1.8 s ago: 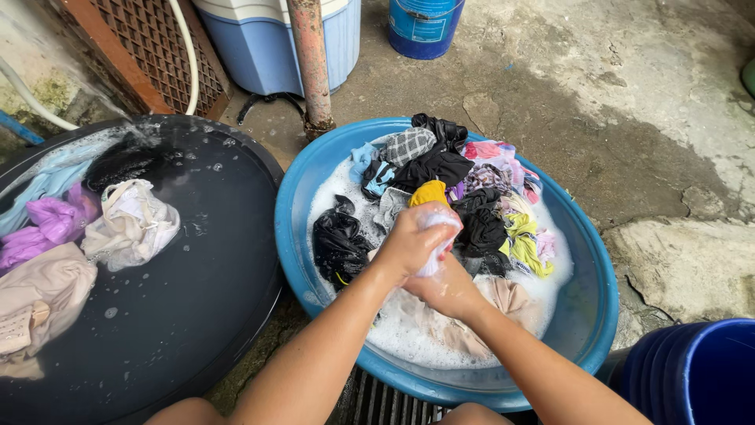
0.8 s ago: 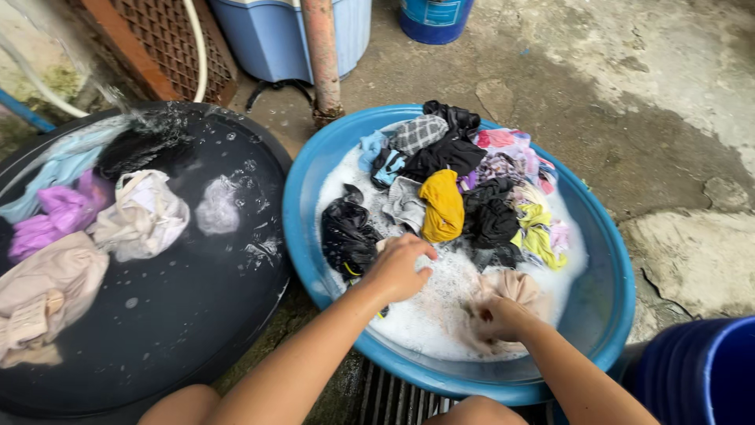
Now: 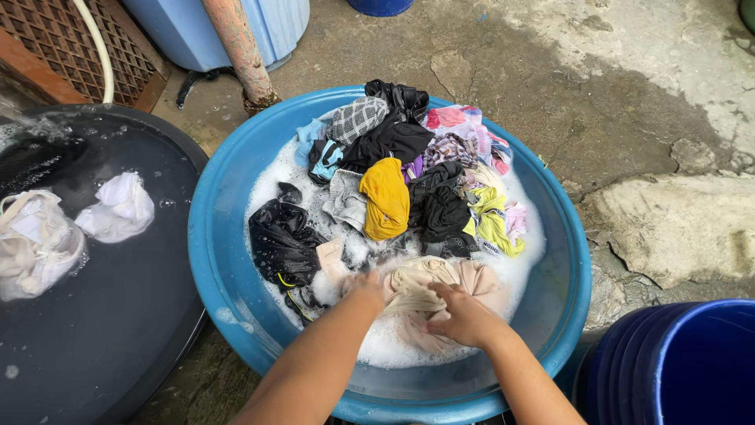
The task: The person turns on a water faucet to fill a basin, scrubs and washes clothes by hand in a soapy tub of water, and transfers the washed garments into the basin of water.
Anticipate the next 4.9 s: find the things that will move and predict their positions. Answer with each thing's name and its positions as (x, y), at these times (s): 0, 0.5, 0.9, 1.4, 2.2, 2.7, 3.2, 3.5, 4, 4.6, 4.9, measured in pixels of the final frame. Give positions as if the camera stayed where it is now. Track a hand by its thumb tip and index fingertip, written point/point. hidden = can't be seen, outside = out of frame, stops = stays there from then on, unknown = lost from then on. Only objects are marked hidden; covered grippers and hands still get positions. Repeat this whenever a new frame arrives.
cream garment: (418, 284) (406, 230) (374, 246) (394, 233) (27, 245) (80, 262) stops
black garment: (445, 214) (445, 214) (445, 214) (445, 214) (445, 214) (445, 214) (423, 241) (371, 247) (355, 285) (356, 248) (356, 233)
left hand: (381, 298)/(387, 273) (387, 183)/(380, 178) (335, 226)/(376, 224) (380, 250)/(380, 236) (64, 187)/(53, 181) (332, 270)/(330, 254) (349, 276)/(350, 265) (358, 285)/(357, 263) (321, 272)/(323, 241) (367, 268)/(371, 247) (382, 256)/(376, 241)
right hand: (424, 325)/(430, 278) (421, 279)/(421, 280) (357, 300)/(360, 260) (358, 292)/(364, 292) (131, 301)/(147, 239) (370, 277)/(374, 232) (430, 265)/(431, 240) (400, 248)/(388, 232) (400, 320)/(395, 274) (388, 300)/(385, 266) (387, 297)/(380, 271)

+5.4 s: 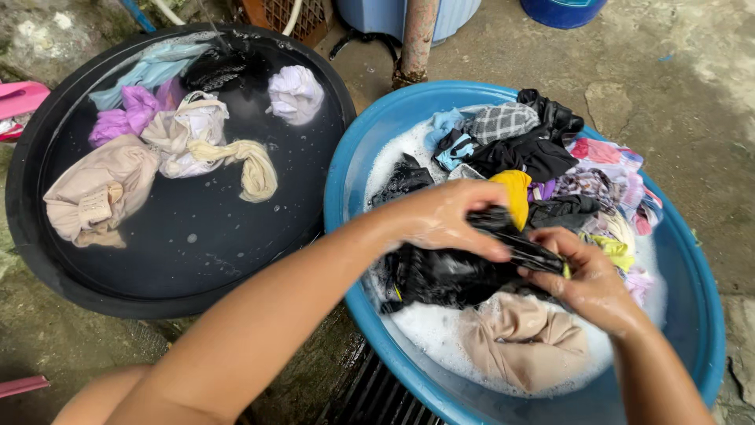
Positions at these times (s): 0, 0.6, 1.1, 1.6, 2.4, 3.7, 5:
black garment: (501, 244) (426, 247) (398, 240) (361, 227) (380, 242) (345, 243) (381, 234)
left hand: (502, 261)/(507, 228) (447, 183)/(447, 194) (430, 240)/(418, 227) (349, 169)/(369, 171) (393, 219)/(403, 217) (382, 202)/(361, 182) (395, 243)/(392, 183)
right hand: (531, 279)/(541, 270) (438, 280)/(458, 248) (460, 223)/(448, 230) (419, 245)/(431, 232) (462, 217)/(442, 217) (430, 216)/(408, 213) (438, 220)/(438, 214)

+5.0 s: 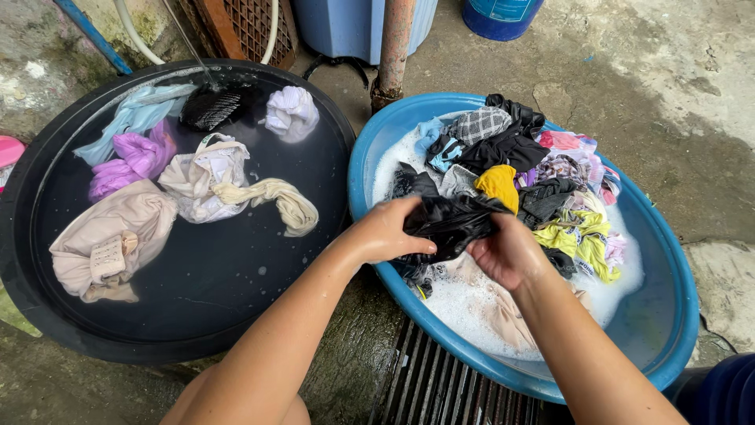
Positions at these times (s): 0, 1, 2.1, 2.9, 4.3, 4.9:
black garment: (452, 224) (440, 216) (462, 225) (533, 225) (465, 221) (476, 209)
left hand: (433, 239)/(417, 189) (424, 219)/(412, 190) (453, 209)/(444, 196) (552, 227)/(528, 225) (473, 173)/(455, 172) (505, 205)/(489, 182)
right hand: (466, 215)/(460, 211) (478, 206)/(458, 206) (506, 206)/(476, 207) (566, 226)/(577, 173) (493, 233)/(503, 213) (520, 215)/(458, 213)

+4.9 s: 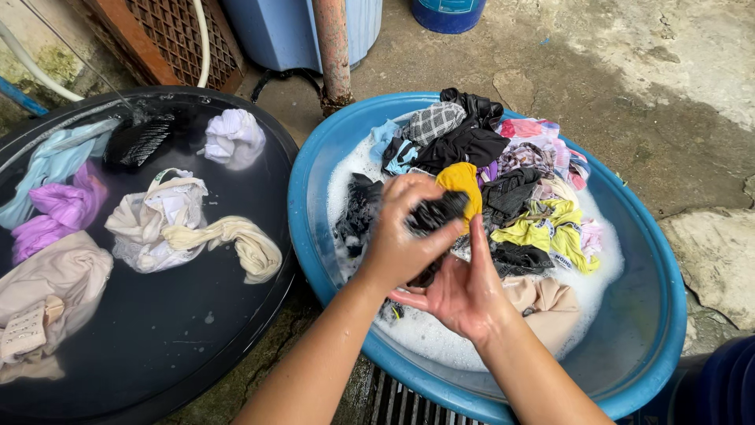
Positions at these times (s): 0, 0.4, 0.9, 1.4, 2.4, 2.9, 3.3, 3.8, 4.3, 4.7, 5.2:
black garment: (434, 216) (426, 235) (270, 169) (212, 192) stops
lime yellow underwear with lettered band: (549, 233) (549, 233) (549, 233) (550, 225) (551, 225) (455, 257) (405, 291) (477, 254) (441, 228) (462, 229) (361, 247)
left hand: (451, 216)/(429, 192) (434, 215)/(433, 214) (267, 164)/(239, 152) (485, 245)/(477, 234) (517, 240)/(521, 204) (465, 235)/(455, 239) (427, 323)/(440, 310) (508, 239)/(498, 223) (421, 187)/(460, 194) (504, 217)/(493, 200) (355, 167)/(361, 202)
right hand: (469, 224)/(406, 229) (444, 223)/(423, 227) (293, 233)/(293, 208) (501, 228)/(500, 217) (644, 216)/(669, 167) (468, 288)/(465, 253) (461, 360)/(461, 325) (455, 297)/(450, 275) (440, 267)/(445, 227) (434, 264)/(431, 248) (337, 277)/(347, 235)

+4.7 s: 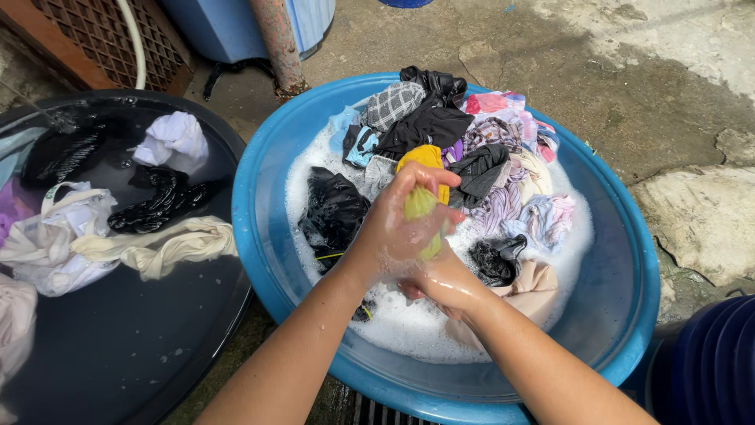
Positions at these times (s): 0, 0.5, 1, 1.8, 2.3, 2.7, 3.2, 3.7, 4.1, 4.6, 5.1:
lime yellow underwear with lettered band: (421, 218) (319, 247) (152, 242) stops
mustard yellow garment: (423, 165) (423, 165) (425, 182) (468, 231) (441, 257) (463, 288) (457, 241) (409, 232) (415, 220) (453, 219) (447, 242)
lilac patterned garment: hidden hidden hidden (392, 288) (398, 279) (403, 272) (408, 264) (387, 281) stops
left hand: (452, 205)/(439, 188) (291, 165)/(304, 202) (242, 200)/(239, 190) (434, 229)/(436, 229) (414, 305)/(430, 251) (408, 310)/(423, 274) (428, 252)/(429, 233) (412, 184)/(426, 201) (373, 152)/(382, 159) (427, 221)/(419, 214) (431, 224)/(422, 213)
right hand: (394, 258)/(392, 241) (290, 283)/(300, 237) (416, 229)/(426, 208) (528, 220)/(532, 218) (435, 321)/(430, 265) (455, 336)/(456, 324) (450, 227)/(442, 231) (422, 272)/(418, 218) (449, 219)/(432, 210) (478, 200)/(448, 203) (486, 208)/(441, 211)

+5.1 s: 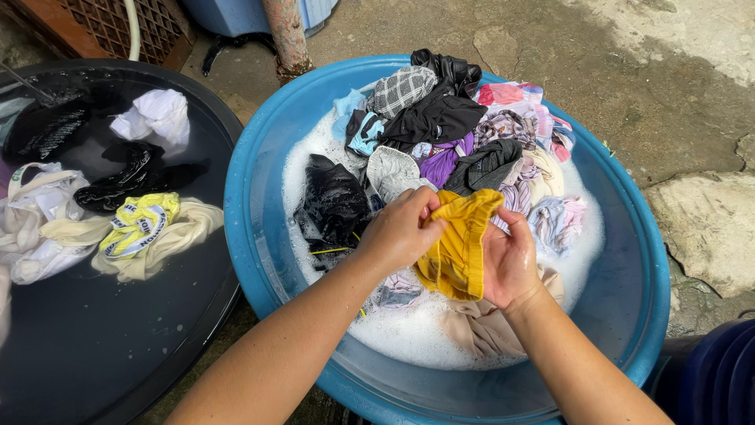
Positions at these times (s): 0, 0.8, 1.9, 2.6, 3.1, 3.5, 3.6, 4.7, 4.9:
mustard yellow garment: (457, 243) (431, 240) (439, 239) (451, 237) (418, 223) (431, 255) (429, 256) (444, 243) (437, 244)
left hand: (441, 223)/(431, 210) (435, 213)/(405, 192) (437, 249)/(432, 236) (450, 239)/(436, 211) (368, 175)/(353, 163) (451, 216)/(448, 217) (452, 215)/(445, 213) (427, 259)/(428, 240) (413, 205)/(424, 204)
right hand: (501, 210)/(452, 209) (470, 225)/(449, 224) (485, 207)/(457, 207) (485, 216)/(456, 203) (456, 225)/(450, 218) (456, 253)/(439, 213) (447, 263)/(436, 217) (482, 212)/(466, 208) (460, 237)/(440, 231)

